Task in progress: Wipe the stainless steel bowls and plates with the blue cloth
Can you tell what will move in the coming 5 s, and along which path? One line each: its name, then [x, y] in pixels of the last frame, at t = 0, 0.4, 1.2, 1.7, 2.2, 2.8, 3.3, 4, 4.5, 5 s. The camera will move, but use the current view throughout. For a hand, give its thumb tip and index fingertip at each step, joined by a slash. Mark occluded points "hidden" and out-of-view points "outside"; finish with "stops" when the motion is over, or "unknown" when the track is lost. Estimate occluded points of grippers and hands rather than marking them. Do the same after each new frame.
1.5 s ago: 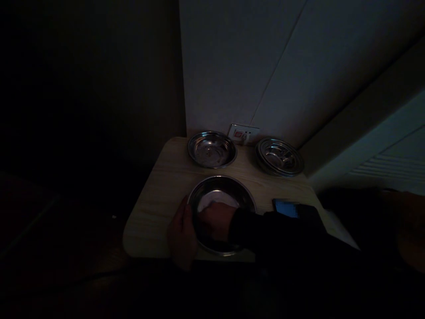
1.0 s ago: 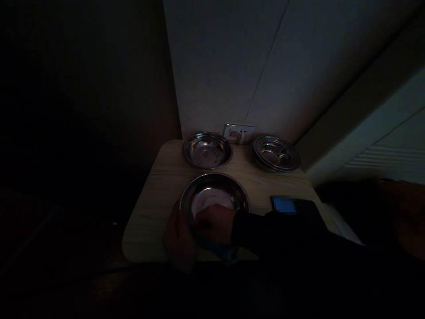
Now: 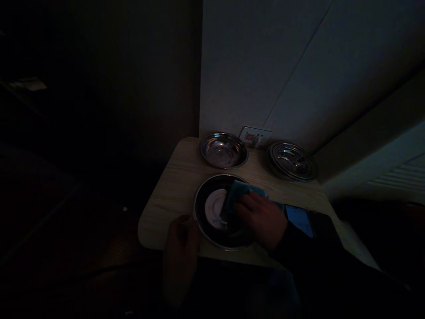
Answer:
blue cloth: [239, 197] [226, 210] [219, 192] [217, 192] [217, 210] [211, 199] [214, 211] [209, 195] [226, 205] [221, 212]
right hand: [238, 213]/[235, 210] [220, 228]/[220, 233] [211, 208]/[209, 206] [211, 209]/[211, 209] [212, 218]/[212, 220] [213, 205]/[213, 205] [211, 208]/[211, 210] [210, 203]/[210, 205] [226, 202]/[224, 204] [231, 221]/[216, 202]

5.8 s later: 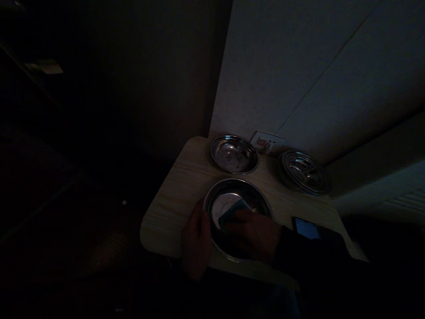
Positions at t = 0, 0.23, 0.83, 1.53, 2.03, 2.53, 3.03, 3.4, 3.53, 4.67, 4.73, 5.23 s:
blue cloth: [232, 215] [230, 214] [218, 211] [217, 198] [218, 206] [220, 218] [238, 224] [237, 221] [234, 221] [227, 193] [219, 215] [224, 229]
left hand: [204, 212]/[205, 200] [201, 215]/[199, 208] [203, 198]/[207, 191] [205, 199]/[208, 191] [208, 207]/[209, 197] [206, 207]/[208, 197] [206, 217]/[202, 206] [207, 207]/[204, 194] [208, 205]/[208, 194] [209, 208]/[207, 195] stops
right hand: [233, 238]/[226, 233] [235, 233]/[223, 225] [215, 224]/[211, 224] [217, 207]/[215, 206] [218, 209]/[213, 208] [215, 220]/[210, 219] [239, 240]/[235, 241] [240, 238]/[236, 242] [232, 237]/[231, 240] [221, 213]/[220, 213] [222, 218]/[220, 217] [227, 223]/[226, 224]

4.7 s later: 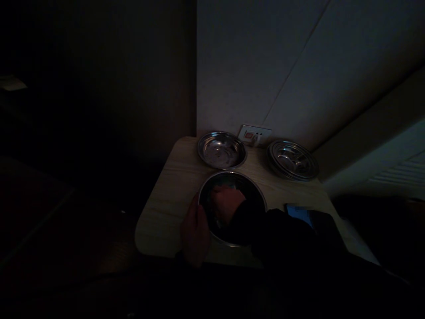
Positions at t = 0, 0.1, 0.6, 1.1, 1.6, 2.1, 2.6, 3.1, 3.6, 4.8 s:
large stainless steel bowl: [232, 209] [233, 212] [234, 216] [234, 217] [235, 220] [235, 224] [239, 230] [243, 233] [245, 228] [242, 217]
blue cloth: [218, 190] [212, 213] [218, 225] [227, 198] [225, 213] [228, 212] [227, 226] [223, 214] [223, 238] [223, 227]
left hand: [200, 207]/[199, 195] [200, 207]/[199, 195] [201, 209]/[200, 197] [200, 213]/[200, 200] [200, 218]/[198, 206] [201, 223]/[198, 210] [207, 201]/[204, 198] [213, 207]/[217, 207] [211, 210]/[213, 206] [210, 211]/[213, 207]
right hand: [214, 210]/[213, 210] [214, 215]/[214, 214] [220, 219]/[220, 220] [222, 212]/[223, 214] [223, 219]/[222, 218] [227, 222]/[225, 224] [232, 241]/[225, 243] [221, 224]/[220, 225] [224, 238]/[223, 237] [226, 232]/[225, 230]

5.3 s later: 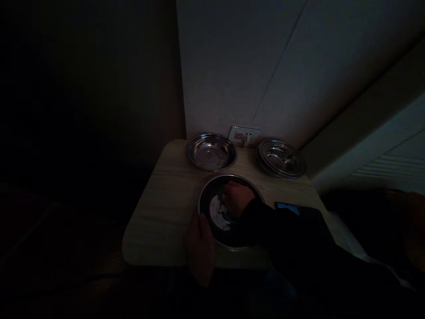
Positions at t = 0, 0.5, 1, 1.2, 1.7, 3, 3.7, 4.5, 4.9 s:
large stainless steel bowl: [232, 211] [232, 212] [234, 215] [230, 210] [225, 216] [219, 206] [226, 216] [225, 215] [229, 219]
blue cloth: [224, 195] [230, 207] [227, 230] [295, 215] [233, 186] [279, 256] [243, 209] [208, 202] [216, 239]
left hand: [203, 214]/[205, 208] [202, 213]/[206, 207] [202, 213]/[205, 207] [203, 222]/[199, 206] [199, 233]/[195, 211] [179, 214]/[176, 204] [193, 220]/[192, 210] [191, 216]/[192, 208] [192, 214]/[195, 207]
right hand: [224, 195]/[223, 196] [233, 213]/[228, 213] [236, 241]/[222, 239] [273, 237]/[260, 233] [243, 196]/[232, 189] [287, 245]/[276, 236] [252, 217]/[244, 206] [207, 208]/[204, 209] [221, 240]/[214, 240]

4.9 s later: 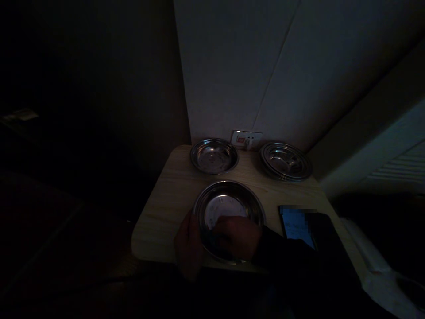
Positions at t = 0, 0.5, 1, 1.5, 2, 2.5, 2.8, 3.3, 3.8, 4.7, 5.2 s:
large stainless steel bowl: [228, 221] [230, 220] [230, 220] [230, 223] [232, 222] [233, 226] [234, 227] [234, 229] [234, 227] [233, 227] [232, 224]
blue cloth: [215, 239] [224, 210] [200, 207] [201, 204] [204, 204] [209, 195] [207, 203] [204, 210] [205, 208] [205, 204] [222, 190]
left hand: [192, 215]/[197, 208] [199, 219]/[196, 205] [200, 219]/[201, 206] [201, 220]/[201, 204] [201, 221]/[202, 204] [201, 223]/[201, 206] stops
right hand: [219, 241]/[214, 241] [226, 202]/[219, 194] [199, 217]/[191, 211] [202, 206]/[197, 206] [206, 203]/[199, 202] [208, 206]/[202, 201] [209, 208]/[202, 204] [209, 210]/[203, 204] [209, 208]/[204, 206] [213, 202]/[208, 201] [220, 195]/[216, 194]

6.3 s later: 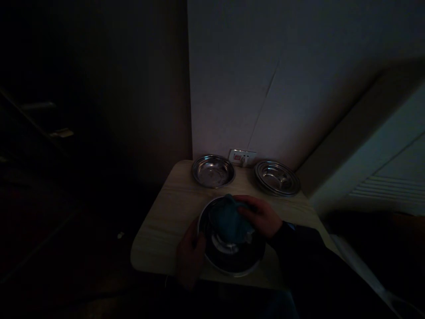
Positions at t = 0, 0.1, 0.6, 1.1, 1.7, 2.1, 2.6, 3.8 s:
blue cloth: [230, 220] [233, 220] [240, 231] [227, 231] [238, 228] [249, 225] [243, 229] [253, 229]
left hand: [202, 231]/[201, 217] [204, 229]/[201, 216] [234, 256]/[224, 218] [223, 217]/[219, 214] [236, 214]/[233, 208] [238, 220]/[237, 211] [215, 210]/[217, 207] [202, 228]/[202, 223]
right hand: [237, 207]/[229, 198] [239, 210]/[234, 197] [244, 207]/[238, 199] [244, 240]/[238, 206] [253, 220]/[251, 198] [259, 208]/[250, 204] [259, 207]/[248, 208] [268, 225]/[263, 217]

